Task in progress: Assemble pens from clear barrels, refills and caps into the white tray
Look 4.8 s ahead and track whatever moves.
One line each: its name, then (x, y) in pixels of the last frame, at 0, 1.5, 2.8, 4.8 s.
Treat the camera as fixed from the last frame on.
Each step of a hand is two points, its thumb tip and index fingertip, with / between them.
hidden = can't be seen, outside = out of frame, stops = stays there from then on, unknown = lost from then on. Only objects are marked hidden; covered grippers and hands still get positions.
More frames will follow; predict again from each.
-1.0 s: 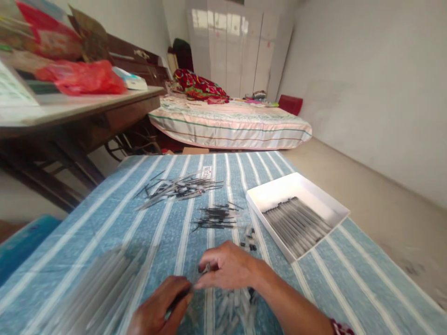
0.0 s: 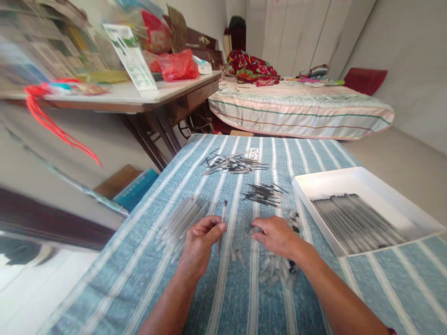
small black pen cap: (256, 230) (253, 246) hidden hidden
left hand: (227, 225)/(224, 225) (227, 227)/(225, 227) (226, 224)/(224, 225) (195, 225)/(180, 206)
right hand: (256, 235)/(256, 236) (251, 250)/(253, 258) (240, 236)/(247, 241) unknown

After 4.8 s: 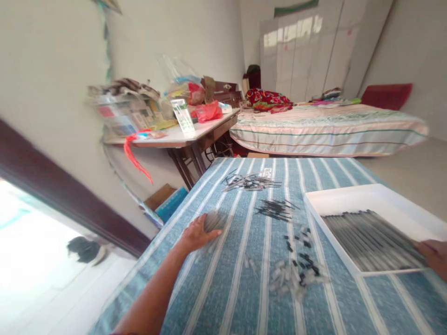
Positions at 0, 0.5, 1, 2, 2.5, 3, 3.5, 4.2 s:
left hand: (218, 231)/(206, 215) (219, 236)/(211, 219) (232, 235)/(232, 219) (248, 222)/(238, 209) (249, 220)/(245, 215) (250, 222)/(246, 222) (252, 222)/(249, 221) (259, 227)/(258, 222)

